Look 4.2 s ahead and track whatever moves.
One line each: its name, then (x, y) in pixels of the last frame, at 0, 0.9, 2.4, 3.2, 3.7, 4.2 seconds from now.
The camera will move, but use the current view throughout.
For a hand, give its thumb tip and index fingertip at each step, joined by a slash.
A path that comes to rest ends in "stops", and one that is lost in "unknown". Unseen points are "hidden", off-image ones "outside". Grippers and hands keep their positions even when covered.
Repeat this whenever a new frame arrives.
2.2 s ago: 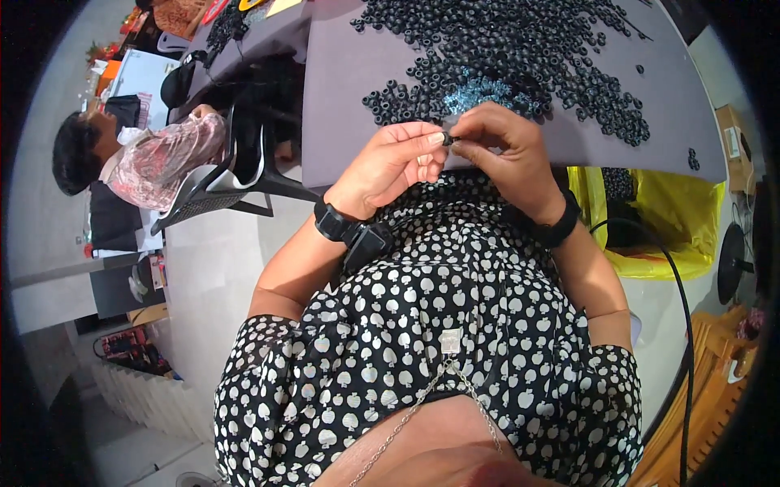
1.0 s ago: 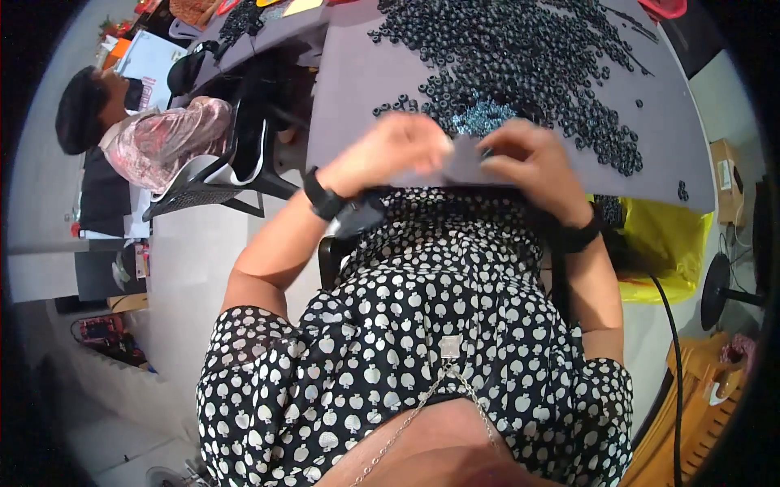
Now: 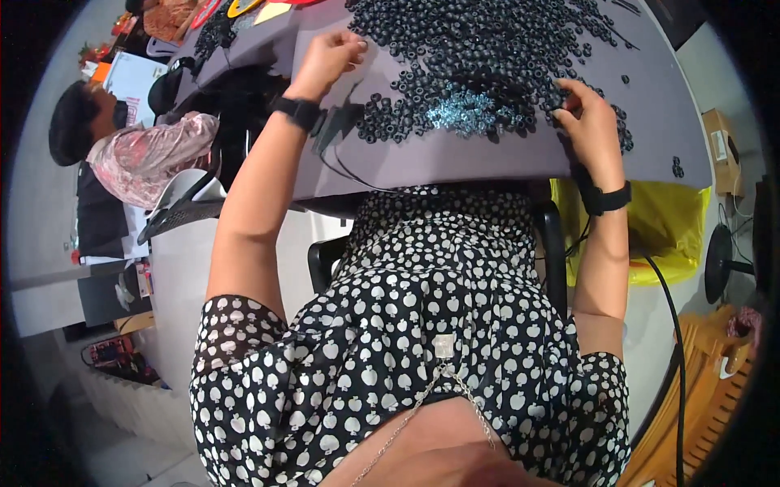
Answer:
small black plastic ring: hidden (409, 143) (434, 150) stops
left hand: (364, 46)/(362, 46) (399, 141)/(410, 134) (429, 150)/(437, 145) (424, 143)/(437, 139) (427, 145)/(439, 139) (432, 155)/(440, 136)
right hand: (563, 111)/(561, 87) (447, 136)/(443, 129) (481, 135)/(476, 125) (459, 143)/(457, 140) (452, 150)/(450, 147) (455, 151)/(451, 148)

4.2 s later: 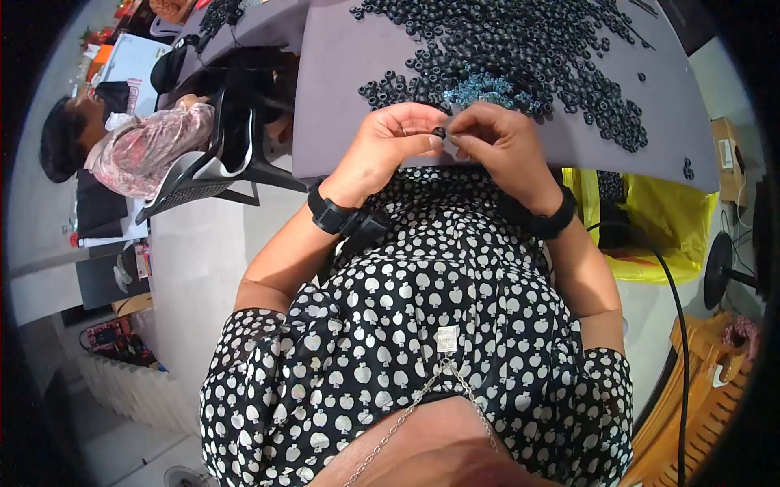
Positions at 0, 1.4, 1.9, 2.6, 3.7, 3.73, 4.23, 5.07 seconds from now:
small black plastic ring: (439, 133) (444, 186) (431, 128) (459, 103) (448, 127) (449, 128) (456, 135) (557, 78)
left hand: (434, 139)/(443, 119) (441, 189)/(444, 193) (423, 130)/(430, 132) (444, 98)/(455, 103) (440, 123)/(448, 126) (440, 123)/(448, 127) (443, 132)/(458, 133) (415, 34)/(404, 29)
right hand: (459, 136)/(454, 132) (448, 191)/(445, 181) (474, 126)/(468, 114) (470, 110)/(473, 98) (459, 135)/(461, 127) (458, 137)/(461, 129) (459, 149)/(441, 128) (559, 84)/(552, 76)

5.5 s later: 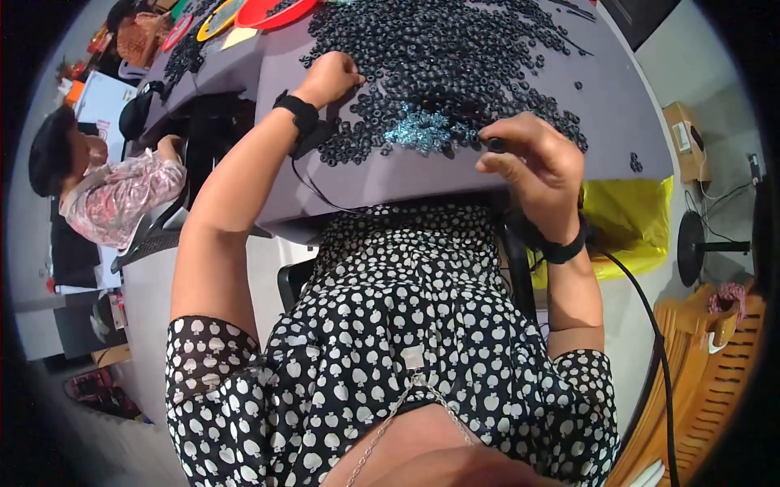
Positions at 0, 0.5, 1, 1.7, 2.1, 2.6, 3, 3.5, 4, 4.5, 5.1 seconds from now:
small black plastic ring: hidden (341, 99) (360, 156) (374, 164) (373, 166) (381, 164) (387, 167) (368, 163) (368, 164) (376, 166) (391, 165)
left hand: (362, 79)/(349, 78) (330, 94)/(343, 93) (347, 153)/(361, 148) (366, 164)/(375, 158) (364, 165)/(373, 160) (370, 165)/(381, 159) (373, 168)/(387, 157) (358, 164)/(368, 158) (356, 165)/(372, 155) (363, 164)/(371, 159) (383, 167)/(388, 163)
right hand: (489, 155)/(486, 133) (501, 126)/(498, 107) (419, 151)/(408, 141) (423, 149)/(411, 140) (415, 150)/(408, 145) (405, 160)/(402, 157) (408, 168)/(405, 166) (423, 154)/(417, 148) (411, 169)/(406, 163) (398, 165)/(393, 156) (398, 163)/(398, 160)

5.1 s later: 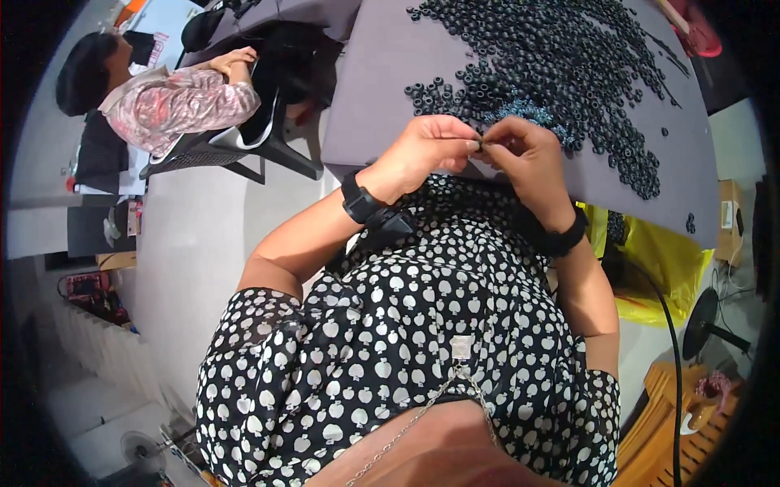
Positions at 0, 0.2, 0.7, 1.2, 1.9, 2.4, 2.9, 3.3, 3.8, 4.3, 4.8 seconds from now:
small black plastic ring: (479, 144) (476, 136) (479, 142) (481, 154) (458, 135) (462, 137) (479, 141) (479, 142) (477, 150) (468, 138) (471, 139)
left hand: (470, 142)/(475, 141) (467, 134)/(474, 132) (468, 134)/(476, 141) (468, 148)/(482, 147) (450, 134)/(456, 133) (452, 137)/(462, 134) (466, 138)/(477, 136) (467, 136)/(476, 137) (465, 144)/(476, 146) (459, 133)/(466, 136) (463, 135)/(470, 138)
right hand: (487, 144)/(487, 141) (483, 141)/(481, 132) (485, 149)/(482, 136) (482, 161)/(483, 147) (523, 139)/(521, 129) (502, 140)/(500, 128) (491, 149)/(489, 144) (489, 151)/(489, 147) (490, 157)/(491, 152) (518, 138)/(515, 126) (517, 130)/(509, 120)

